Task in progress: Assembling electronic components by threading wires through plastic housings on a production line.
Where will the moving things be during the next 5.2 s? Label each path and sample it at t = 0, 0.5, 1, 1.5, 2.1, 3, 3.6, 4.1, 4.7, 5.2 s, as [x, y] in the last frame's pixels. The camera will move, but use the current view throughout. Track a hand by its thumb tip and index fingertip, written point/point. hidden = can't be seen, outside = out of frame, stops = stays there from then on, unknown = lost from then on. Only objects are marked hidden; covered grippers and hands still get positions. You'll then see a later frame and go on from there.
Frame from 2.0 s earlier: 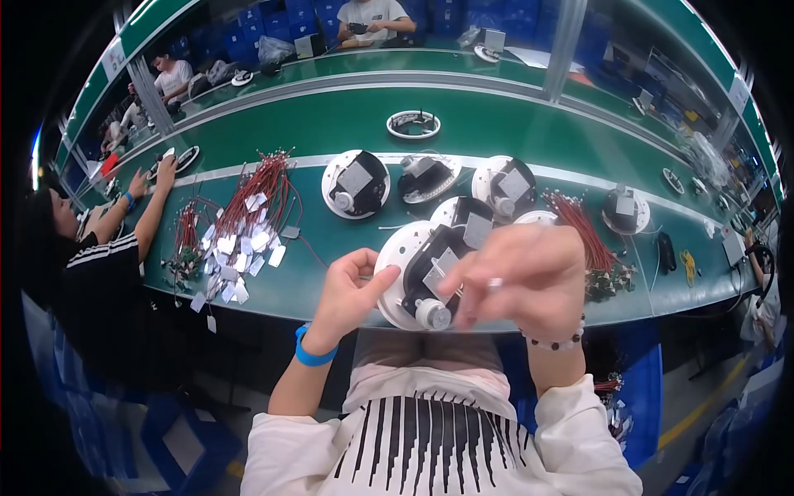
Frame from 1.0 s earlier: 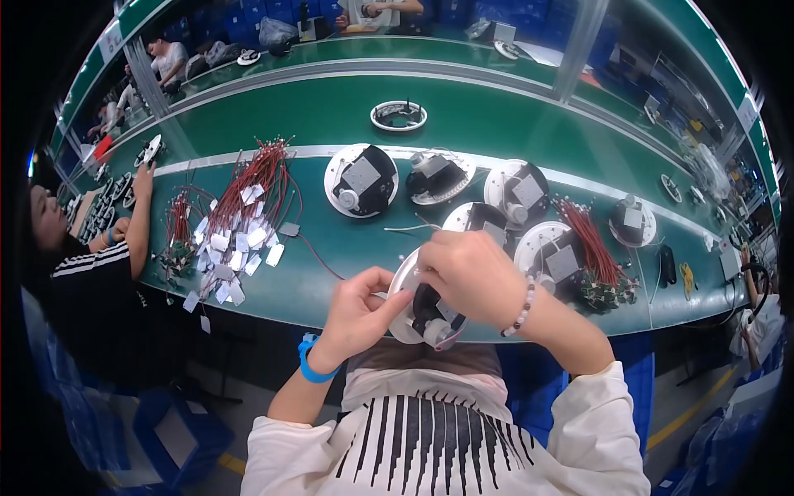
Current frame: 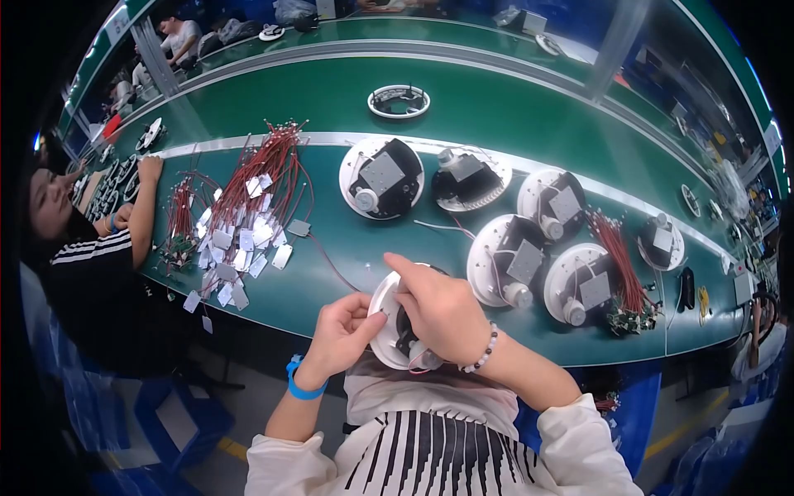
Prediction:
round white housing with black motor unit: [407, 320] [401, 320] [397, 310] [381, 310] [408, 318] [389, 297] stops
red wire with white square plate: hidden hidden hidden hidden hidden [253, 146] [264, 252] [261, 284] [473, 385] [416, 404]
red wire with small green circuit board: hidden hidden hidden hidden hidden hidden hidden [631, 283] [470, 360] [380, 387]
left hand: [381, 316]/[384, 308] [381, 297]/[388, 283] [353, 257]/[356, 262] [343, 206]/[348, 210] [336, 271]/[338, 260] [251, 148]/[262, 132] [254, 224]/[266, 216] [243, 257]/[249, 245] [493, 401]/[492, 414] [429, 395]/[443, 376]
right hand: [407, 294]/[394, 260] [399, 284]/[396, 266] [385, 294]/[387, 253] [375, 297]/[384, 259] [401, 304]/[412, 262] [386, 271]/[399, 238] [619, 289]/[623, 283] [636, 283]/[638, 285] [490, 377]/[488, 377] [432, 412]/[425, 406]

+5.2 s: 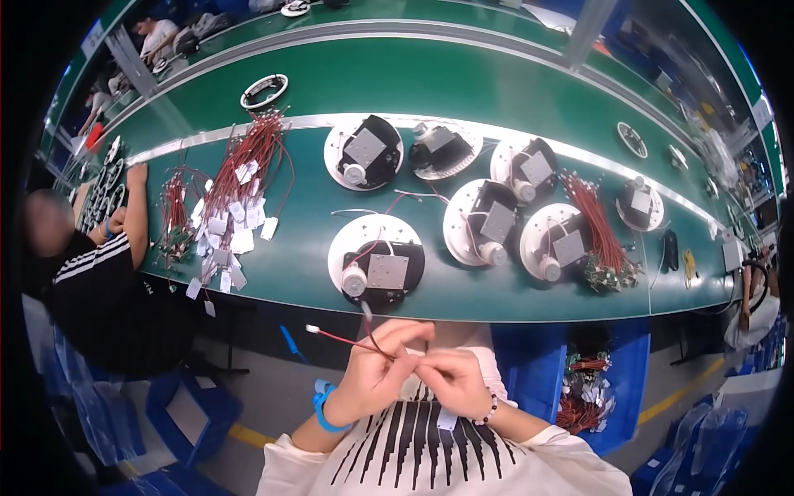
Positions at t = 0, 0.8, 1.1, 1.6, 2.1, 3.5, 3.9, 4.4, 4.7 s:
round white housing with black motor unit: [376, 260] [376, 260] [380, 268] [397, 276] [406, 285] [418, 294] [419, 291] [420, 297] [421, 298]
red wire with white square plate: [403, 362] [410, 266] [421, 256] [410, 250] [411, 256] hidden hidden hidden [382, 256]
red wire with small green circuit board: [370, 348] [406, 264] [416, 254] [407, 249] [407, 254] hidden hidden hidden [374, 250]
left hand: [414, 353]/[426, 334] [374, 212]/[386, 197] [367, 229]/[386, 233] [383, 247]/[384, 263] [384, 247]/[401, 257] [398, 259]/[406, 263] [396, 266]/[405, 257] [392, 260]/[398, 256] [332, 236]/[335, 233]
right hand: [419, 370]/[413, 365] [425, 274]/[429, 269] [427, 260]/[435, 262] [422, 255]/[425, 255] [423, 262]/[424, 257] [429, 261]/[424, 262] [422, 257]/[422, 252] [413, 236]/[415, 230] [413, 252]/[412, 254]

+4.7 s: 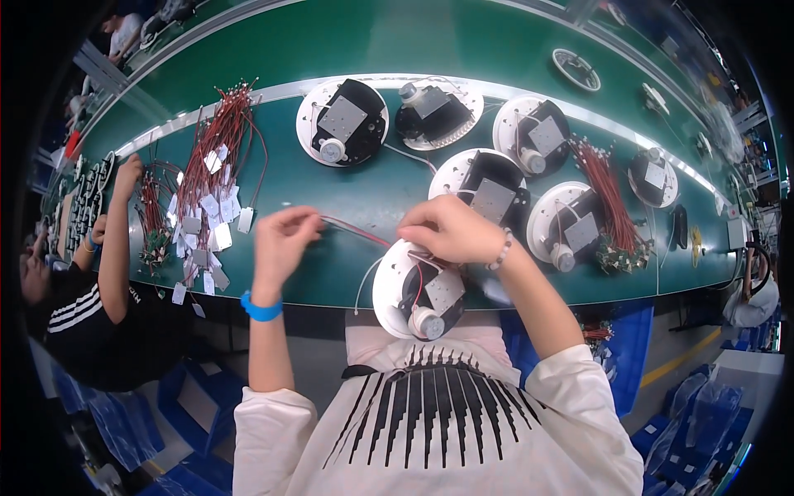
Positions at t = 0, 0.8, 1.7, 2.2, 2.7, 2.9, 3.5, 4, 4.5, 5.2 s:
round white housing with black motor unit: [418, 290] [409, 283] [385, 315] [156, 146] [158, 167] [119, 176] stops
red wire with small green circuit board: [362, 232] [407, 249] hidden hidden hidden hidden hidden hidden hidden hidden
red wire with white square plate: hidden hidden hidden hidden hidden [210, 156] [175, 215] [228, 238] [249, 233] [261, 224]
red wire with small green circuit board: hidden hidden hidden hidden hidden hidden hidden hidden [615, 223] [678, 231]
left hand: [315, 218]/[318, 213] [375, 231]/[383, 218] [371, 288]/[360, 288] [161, 142]/[152, 149] [198, 138]/[181, 126] [213, 159]/[208, 162] [154, 191]/[162, 176] [206, 213]/[217, 202] [223, 209]/[235, 196] [234, 201]/[246, 191]
right hand: [406, 234]/[406, 235] [408, 227]/[405, 238] [420, 239]/[407, 244] [410, 298]/[403, 295] [414, 301]/[407, 296] [408, 302]/[400, 299] [593, 216]/[596, 208] [630, 212]/[632, 215] [619, 221]/[622, 223] [683, 234]/[685, 237]

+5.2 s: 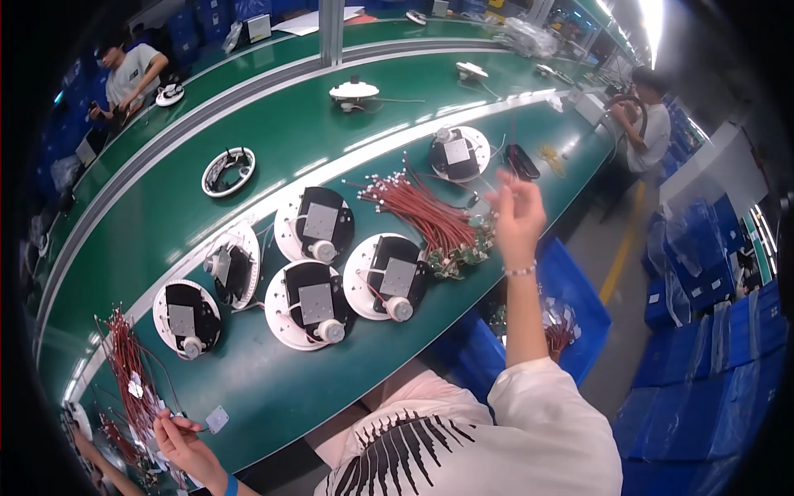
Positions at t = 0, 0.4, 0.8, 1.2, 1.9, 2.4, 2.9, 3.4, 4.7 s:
round white housing with black motor unit: [186, 317] [186, 317] [186, 317] [186, 317] [192, 318] [230, 342] [303, 384] [304, 376] [281, 380]
red wire with white square plate: [189, 423] [315, 373] [313, 347] [281, 407] [299, 398] [304, 391] [287, 385] [281, 391] [267, 413]
red wire with small green circuit board: [496, 188] [317, 314] [309, 339] [286, 408] [305, 398] [309, 394] [292, 384] [285, 391] [264, 415]
left hand: [162, 417]/[164, 406] [299, 380]/[305, 381] [321, 407]/[315, 395] [236, 397]/[244, 373] [164, 298]/[157, 290] [211, 341]/[207, 342] [270, 385]/[265, 383] [272, 397]/[278, 401] [248, 396]/[259, 390]
right hand: [503, 186]/[507, 186] [329, 355]/[312, 350] [328, 374]/[319, 379] [314, 408]/[306, 413] [310, 398]/[315, 406] [312, 395]/[321, 401] [292, 391]/[270, 381] [288, 397]/[273, 385] [279, 411]/[278, 408]

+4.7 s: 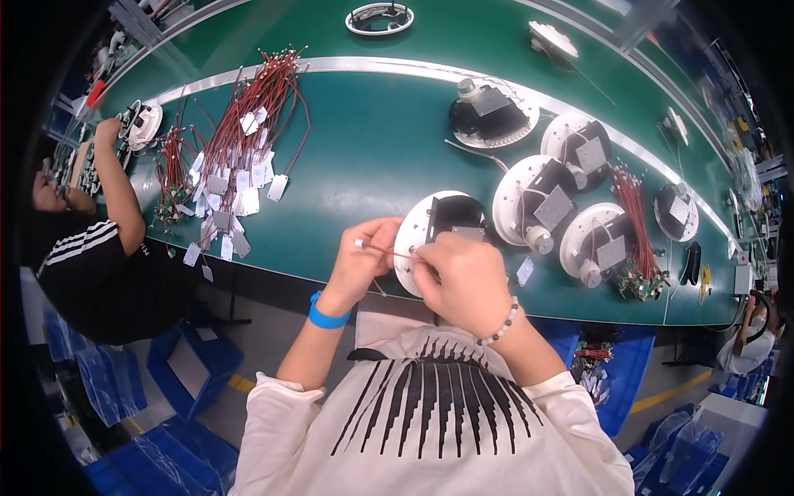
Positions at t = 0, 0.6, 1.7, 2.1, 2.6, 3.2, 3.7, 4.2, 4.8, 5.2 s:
round white housing with black motor unit: [440, 238] [446, 246] [443, 235] [455, 237] [449, 259] [438, 257] [391, 271] [166, 118] [179, 103] [179, 103]
round white housing with black motor unit: [553, 42] [553, 42] [553, 42] [553, 42] [553, 42] [553, 42] [553, 42] [553, 42] [553, 42] outside
red wire with white square plate: [403, 254] [433, 268] [429, 248] [436, 252] [420, 263] [417, 277] hidden hidden hidden hidden
red wire with small green circuit board: [397, 253] [428, 266] [424, 247] [432, 252] [407, 250] [411, 251] hidden hidden hidden hidden
left hand: [396, 223]/[409, 227] [391, 229]/[395, 240] [394, 231]/[394, 243] [407, 242]/[416, 245] [365, 229]/[370, 232] [387, 214]/[385, 174] [375, 224]/[371, 237] [184, 100]/[173, 106] [225, 74]/[225, 75] [401, 14]/[403, 9]
right hand: [426, 263]/[427, 260] [461, 268]/[461, 263] [435, 254]/[442, 257] [436, 260]/[445, 260] [421, 225]/[426, 218] [432, 208]/[438, 210] [442, 220]/[436, 204] [426, 305]/[424, 295] [428, 304]/[425, 295] [422, 309]/[419, 294]

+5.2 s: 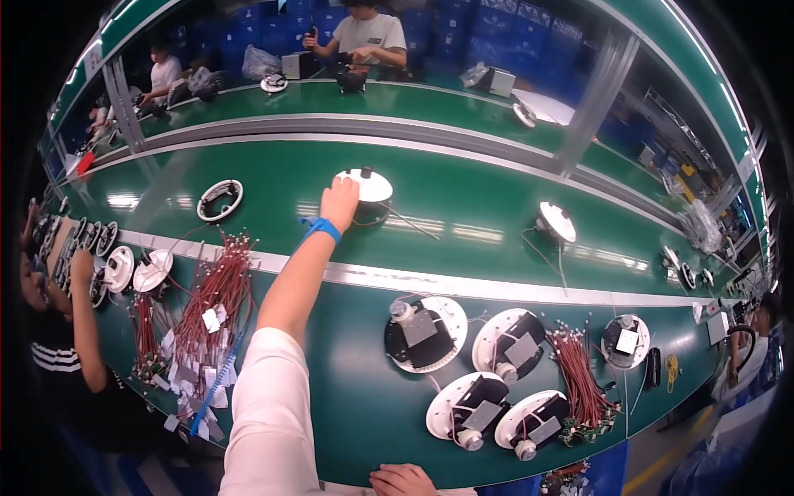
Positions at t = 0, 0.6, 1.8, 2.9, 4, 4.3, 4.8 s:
round white housing with black motor unit: [365, 190] [373, 452] [367, 470] [378, 476] stops
left hand: [351, 196]/[353, 190] [302, 341]/[298, 332] [350, 470]/[345, 463] [355, 475]/[349, 469] [354, 472]/[351, 463] [355, 472]/[352, 463] [358, 469]/[356, 458]
right hand: [382, 487]/[378, 478] [399, 472]/[402, 459] [357, 486]/[364, 461] [389, 475]/[386, 470] [427, 470]/[429, 470] [416, 456]/[416, 455] [400, 442]/[398, 442]

